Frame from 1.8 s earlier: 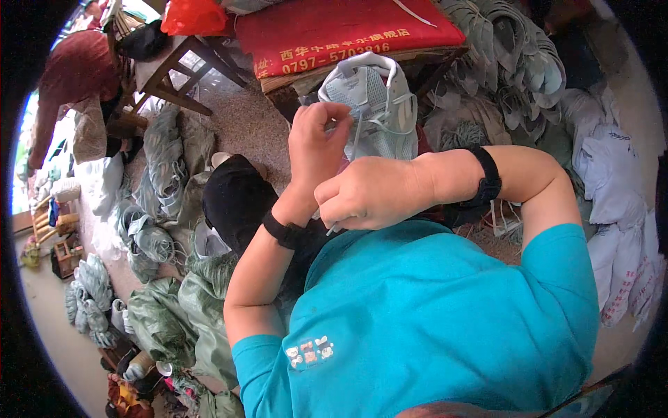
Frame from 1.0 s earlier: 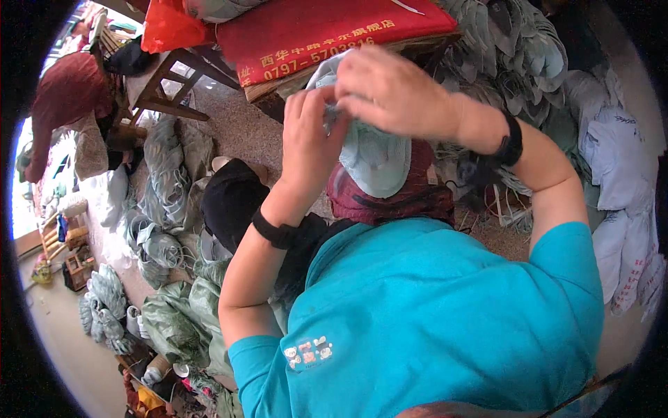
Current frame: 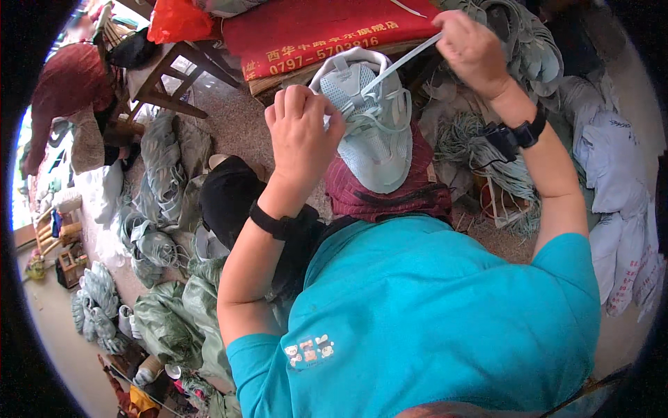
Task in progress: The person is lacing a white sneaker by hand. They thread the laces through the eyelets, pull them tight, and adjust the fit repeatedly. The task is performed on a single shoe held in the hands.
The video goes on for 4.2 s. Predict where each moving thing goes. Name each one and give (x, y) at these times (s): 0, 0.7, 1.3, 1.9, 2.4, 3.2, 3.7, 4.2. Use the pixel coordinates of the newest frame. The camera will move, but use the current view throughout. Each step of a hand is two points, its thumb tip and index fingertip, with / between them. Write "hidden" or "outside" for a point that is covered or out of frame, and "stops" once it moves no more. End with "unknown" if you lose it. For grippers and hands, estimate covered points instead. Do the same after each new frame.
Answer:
left hand: (335, 114)/(327, 108) (287, 120)/(281, 120) (318, 125)/(316, 114) (342, 133)/(339, 128) (328, 133)/(327, 126) (324, 115)/(316, 109) (296, 116)/(297, 110) (306, 103)/(331, 118)
right hand: (445, 34)/(446, 31) (487, 18)/(492, 18) (389, 98)/(382, 83) (361, 85)/(364, 79) (396, 49)/(391, 42) (380, 83)/(385, 72) (377, 89)/(378, 81) (378, 105)/(373, 95)

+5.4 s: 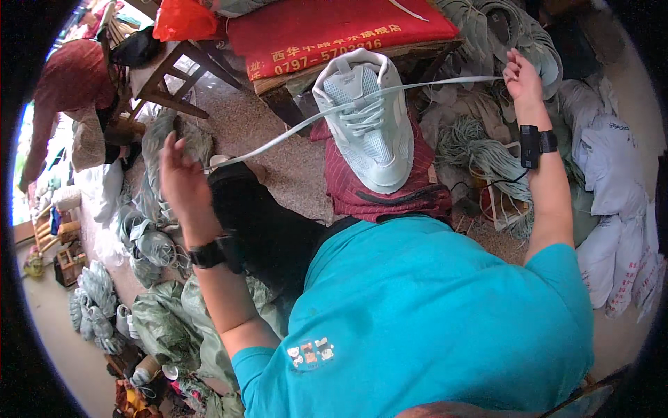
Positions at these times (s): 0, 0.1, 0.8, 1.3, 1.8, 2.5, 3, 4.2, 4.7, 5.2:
white shoelace: (361, 107) (361, 107) (363, 113) (363, 112) (362, 112) (358, 112) (369, 118) (361, 110) stops
left hand: (165, 148)/(170, 134) (214, 126)/(210, 110) (327, 119)/(334, 125) (331, 112)/(320, 120) (317, 117)/(320, 97) (336, 90)/(335, 91) (347, 74)/(359, 68) (318, 118)/(317, 123) (323, 108)/(313, 112) (311, 116)/(320, 101)
right hand: (511, 54)/(506, 48) (498, 47)/(494, 37) (396, 96)/(398, 106) (393, 93)/(405, 107) (393, 88)/(382, 73) (362, 85)/(369, 83) (334, 52)/(328, 55) (384, 75)/(379, 67) (394, 80)/(386, 74) (378, 79)/(392, 75)

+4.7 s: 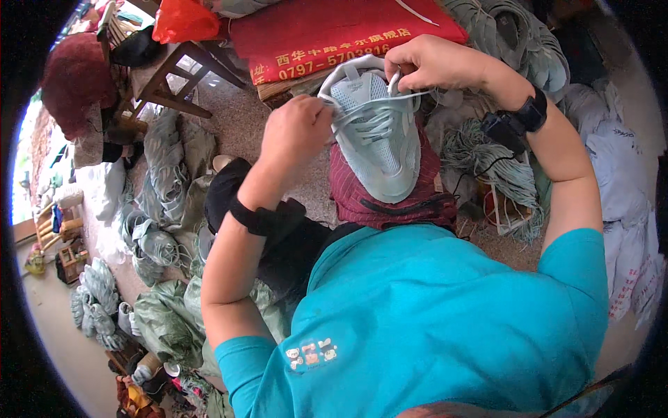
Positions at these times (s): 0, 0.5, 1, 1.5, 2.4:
left hand: (330, 114)/(319, 117) (317, 121)/(327, 107) (332, 108)/(326, 105) (349, 103)/(331, 97) (331, 103)/(322, 73)
right hand: (403, 87)/(395, 80) (387, 86)/(401, 82) (385, 89)/(391, 80) (360, 84)/(367, 71) (402, 46)/(372, 69)

